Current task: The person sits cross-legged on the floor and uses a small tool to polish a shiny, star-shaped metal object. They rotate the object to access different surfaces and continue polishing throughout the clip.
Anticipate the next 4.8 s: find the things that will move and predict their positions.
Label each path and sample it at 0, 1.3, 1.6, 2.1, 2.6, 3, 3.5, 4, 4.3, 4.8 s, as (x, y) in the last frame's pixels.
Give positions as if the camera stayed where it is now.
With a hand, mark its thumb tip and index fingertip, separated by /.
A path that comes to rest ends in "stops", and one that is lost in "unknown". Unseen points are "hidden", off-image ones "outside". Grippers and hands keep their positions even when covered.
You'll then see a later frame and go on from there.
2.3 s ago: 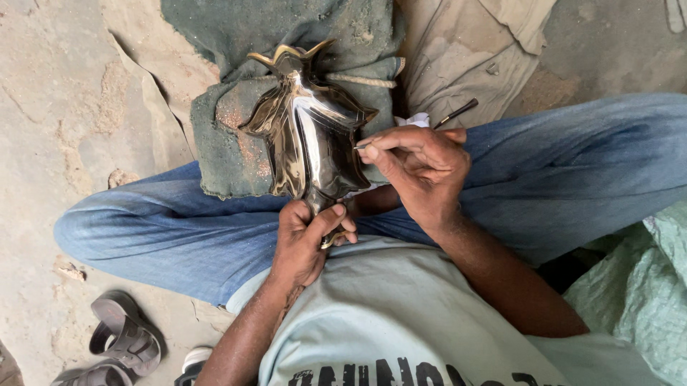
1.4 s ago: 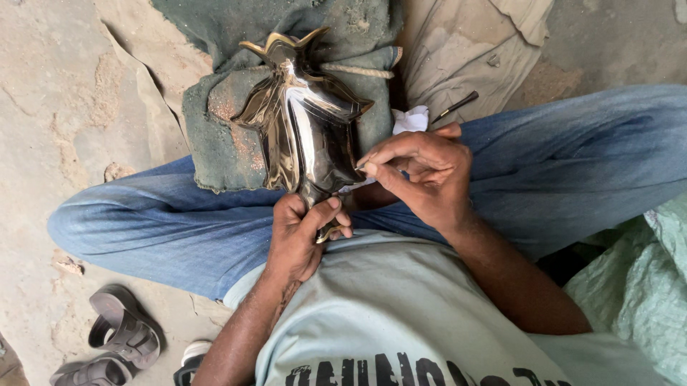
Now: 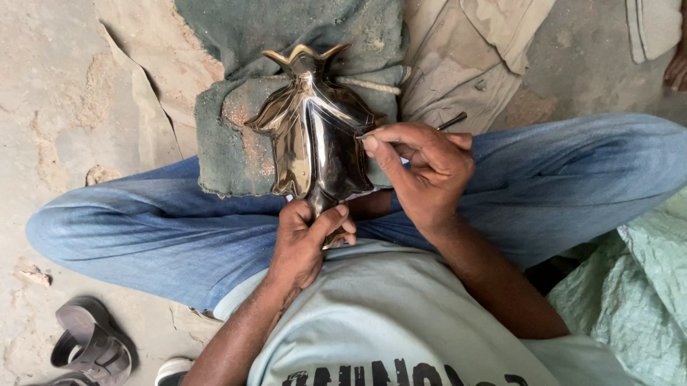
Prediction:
shiny star-shaped metal vase: (315, 137) (318, 136) (323, 133) (296, 144) (274, 134) (272, 133) (269, 132) stops
small metal polishing tool: (367, 136) (373, 188) (374, 186) (397, 275) (325, 183) (303, 174) (285, 165) (284, 164) (285, 172) (288, 184)
left hand: (342, 210)/(346, 218) (344, 210)/(348, 216) (348, 207)/(352, 212) (286, 216)/(260, 197) (264, 211)/(233, 193) (280, 220)/(252, 205) (279, 220)/(253, 203) (279, 219)/(255, 210) (277, 219)/(253, 210) (270, 217)/(246, 211)
right hand: (371, 140)/(379, 135) (376, 187)/(386, 181) (380, 184)/(389, 183) (376, 280)/(372, 275) (338, 182)/(341, 174) (314, 178)/(316, 168) (298, 167)/(298, 156) (299, 166)/(297, 158) (298, 170)/(296, 165) (302, 183)/(295, 179)

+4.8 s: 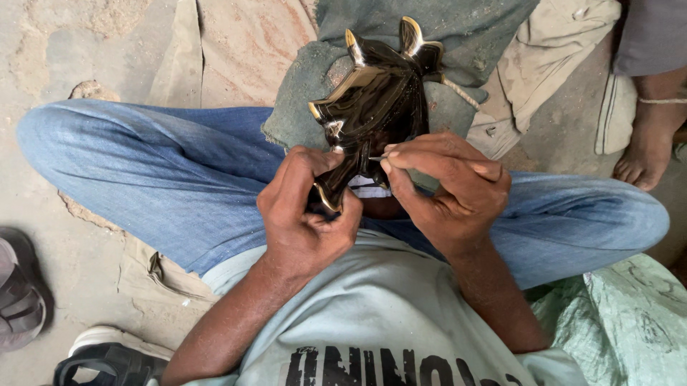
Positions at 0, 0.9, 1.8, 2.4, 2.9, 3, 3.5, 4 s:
shiny star-shaped metal vase: (374, 105) (375, 103) (374, 103) (373, 104) (401, 124) (406, 120) (423, 115) (421, 117)
small metal polishing tool: (380, 158) (387, 146) (383, 152) (382, 168) (404, 171) (404, 170) (414, 160) (410, 161)
left hand: (340, 186)/(328, 172) (342, 188)/(329, 170) (341, 187)/(327, 173) (338, 190)/(326, 177) (339, 155)/(352, 120) (363, 127)/(353, 118) (378, 113)/(376, 109) (377, 114)/(375, 110)
right hand: (388, 162)/(398, 155) (396, 151)/(406, 145) (393, 157)/(404, 150) (389, 169)/(403, 167) (410, 170)/(428, 167) (414, 172)/(428, 167) (422, 163)/(438, 160) (421, 166)/(434, 164)

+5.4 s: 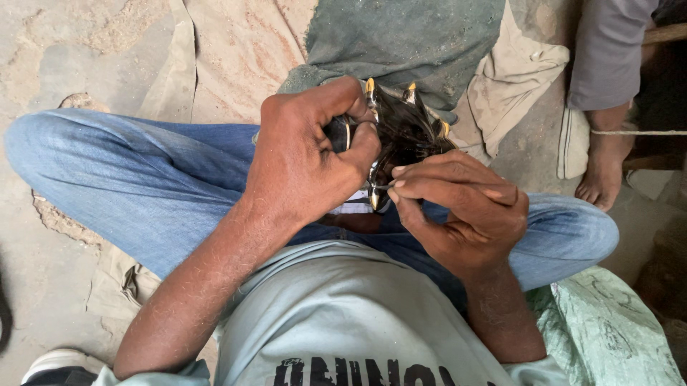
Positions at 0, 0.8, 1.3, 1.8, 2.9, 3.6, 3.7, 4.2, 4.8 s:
shiny star-shaped metal vase: (399, 133) (398, 131) (394, 133) (398, 132) (396, 132) (391, 133) (390, 131) (393, 95) (411, 84)
small metal polishing tool: (386, 187) (387, 193) (392, 178) (393, 172) (389, 187) (388, 193) (388, 195) (476, 170) (499, 177)
left hand: (363, 128)/(361, 123) (356, 126)/(357, 124) (355, 125)/(354, 122) (355, 128)/(355, 128) (356, 124)/(357, 121) (347, 123)/(344, 124) (344, 125)/(343, 127) (377, 36)/(386, 26) outside
right hand: (392, 190)/(406, 183) (395, 194)/(407, 189) (399, 183)/(413, 176) (398, 178)/(413, 173) (393, 192)/(410, 185) (390, 197)/(408, 193) (400, 198)/(416, 198) (463, 173)/(486, 160) (515, 180)/(523, 194)

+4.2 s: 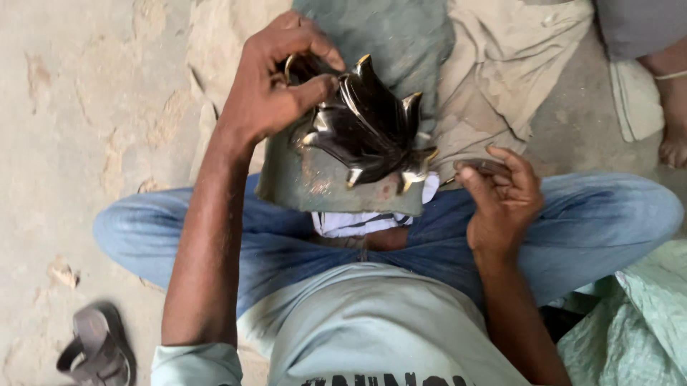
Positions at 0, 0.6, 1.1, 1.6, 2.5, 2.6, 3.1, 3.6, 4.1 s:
shiny star-shaped metal vase: (363, 123) (377, 108) stops
small metal polishing tool: (481, 167) (507, 169) (558, 130) hidden hidden hidden (531, 94) (381, 12) (335, 12)
left hand: (327, 81)/(332, 70) (274, 11)/outside (261, 85)/(255, 72) (273, 99)/(265, 90) (267, 113)/(260, 108) (260, 112)/(258, 105) (309, 131)/(308, 119) (297, 95)/(306, 80) (305, 146)/(299, 115)
right hand: (469, 174)/(489, 155) (526, 169)/(540, 182) (556, 109)/(541, 117) (462, 252)/(474, 260) (445, 153)/(449, 166) (443, 141)/(448, 152) (503, 101)/(509, 91) (402, 44)/outside (323, 54)/(331, 7)

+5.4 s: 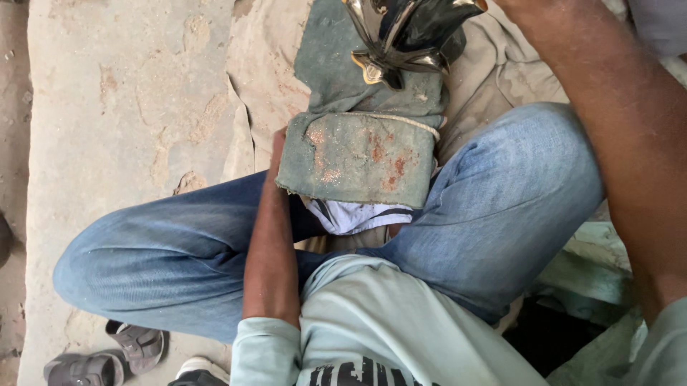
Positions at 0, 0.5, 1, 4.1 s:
left hand: (306, 108)/(320, 101) (295, 115)/(293, 102) (301, 101)/(300, 78) (314, 79)/(328, 84)

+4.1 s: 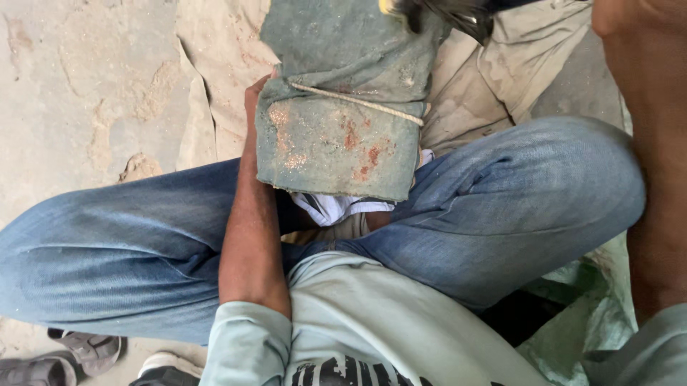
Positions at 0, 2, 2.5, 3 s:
shiny star-shaped metal vase: (445, 13) (446, 126) stops
small metal polishing tool: hidden hidden (360, 24) (332, 87)
left hand: (282, 54)/(299, 60) (276, 95)/(285, 88) (296, 103)/(292, 109) (298, 106)/(286, 85)
right hand: (440, 57)/(441, 31) (489, 23)/(502, 18) (378, 57)/(369, 38) (356, 95)/(367, 87)

